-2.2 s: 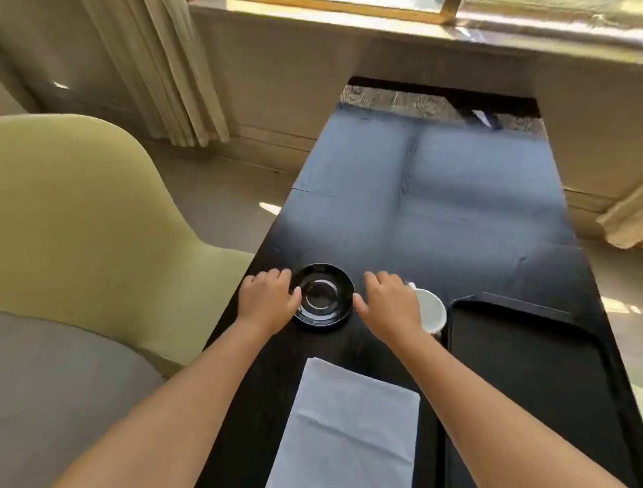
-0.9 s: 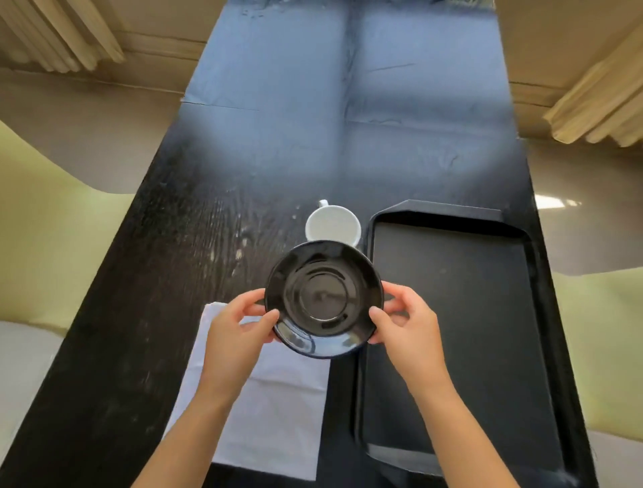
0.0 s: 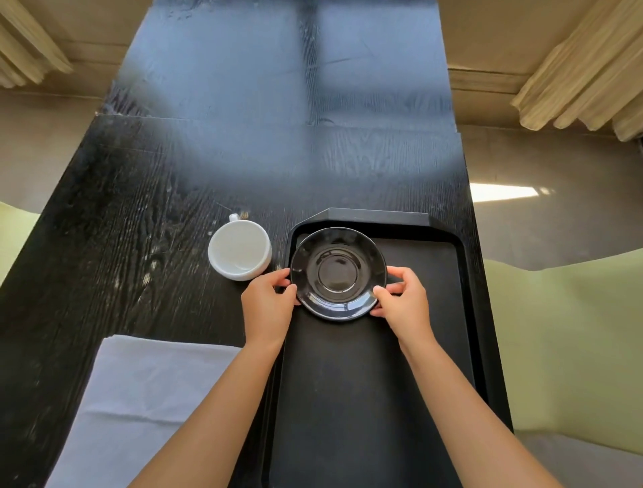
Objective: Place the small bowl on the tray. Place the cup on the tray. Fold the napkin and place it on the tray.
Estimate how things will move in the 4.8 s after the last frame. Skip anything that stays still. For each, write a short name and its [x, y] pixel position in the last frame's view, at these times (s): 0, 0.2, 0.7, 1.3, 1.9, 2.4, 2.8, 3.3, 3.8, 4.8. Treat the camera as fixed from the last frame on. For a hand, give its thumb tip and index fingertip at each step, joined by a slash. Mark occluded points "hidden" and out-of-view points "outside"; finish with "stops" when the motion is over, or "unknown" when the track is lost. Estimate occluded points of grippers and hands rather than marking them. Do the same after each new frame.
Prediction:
white cup: [240, 250] [240, 250] [240, 250] [236, 270] [296, 447] [299, 468] stops
white cloth napkin: [146, 418] [146, 418] [146, 418] [146, 418] [146, 418] [146, 418] [146, 418] [146, 418] [146, 418] [137, 466]
left hand: [290, 285]/[291, 266] [290, 286]/[290, 268] [223, 300]/[223, 253] [224, 304]/[219, 299] outside/[276, 472] outside outside outside/[97, 470] outside/[96, 473] [25, 478]/[48, 448]
right hand: [377, 289]/[381, 269] [375, 288]/[383, 269] [280, 288]/[259, 253] [269, 290]/[274, 285] [328, 470]/[332, 455] outside/[334, 473] outside/[328, 474] outside outside outside

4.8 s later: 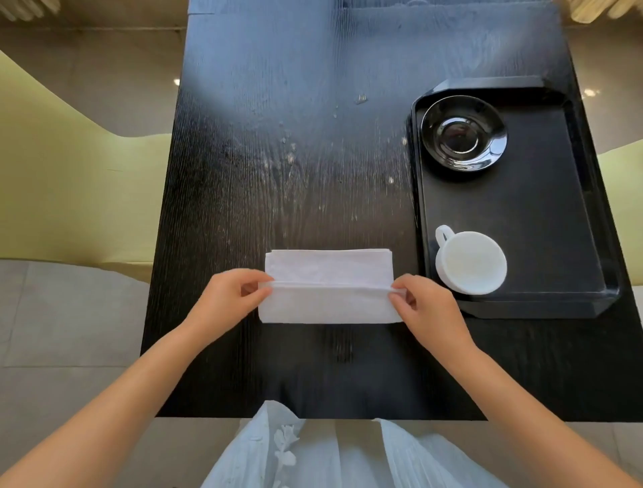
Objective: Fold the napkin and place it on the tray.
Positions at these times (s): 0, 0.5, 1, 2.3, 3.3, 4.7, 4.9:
white cloth napkin: [330, 288] [329, 280] [331, 280] [329, 281] [391, 228] [544, 198] [544, 198]
left hand: [269, 285]/[272, 271] [270, 248]/[262, 221] [322, 281]/[321, 252] [275, 273]/[270, 275] [312, 206]/[312, 196] [558, 206]/[580, 165] [559, 206]/[579, 165]
right hand: [392, 292]/[393, 288] [390, 259]/[393, 241] [332, 280]/[337, 249] [387, 276]/[385, 270] [481, 223]/[475, 213] [542, 259]/[562, 228] [541, 258]/[563, 225]

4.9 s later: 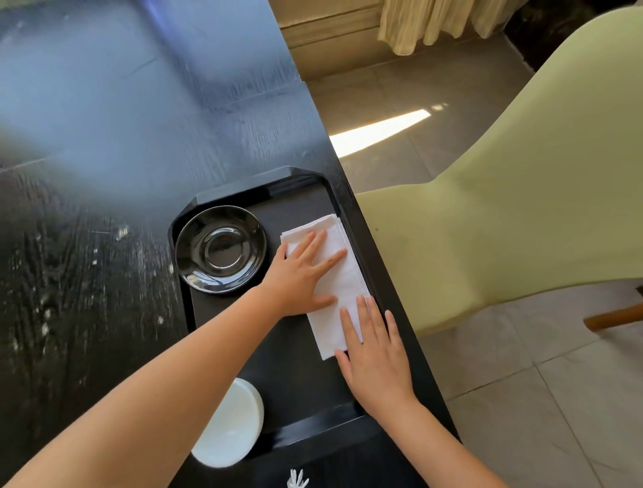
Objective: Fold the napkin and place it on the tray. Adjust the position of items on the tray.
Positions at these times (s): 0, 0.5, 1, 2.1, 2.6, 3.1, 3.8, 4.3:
small black bowl: [221, 249] [221, 249] [225, 253] [230, 261] stops
white cup: [226, 424] [226, 424] [226, 424] [230, 411] [251, 359] [250, 343] [251, 353] [251, 353]
white cloth napkin: [329, 284] [331, 280] [331, 280] [331, 280] [331, 280] [331, 280] [326, 278] [317, 274]
left hand: [337, 294]/[344, 244] [224, 304]/[216, 263] [222, 316]/[222, 281] [219, 462]/[216, 469] [228, 413]/[225, 404] [226, 391]/[227, 382] [323, 296]/[343, 259] [317, 291]/[336, 252]
right hand: [338, 356]/[351, 311] [271, 303]/[258, 268] [267, 298]/[249, 270] [250, 406]/[261, 410] [269, 373]/[271, 379] [265, 368]/[263, 363] [339, 350]/[343, 308] [328, 347]/[334, 304]

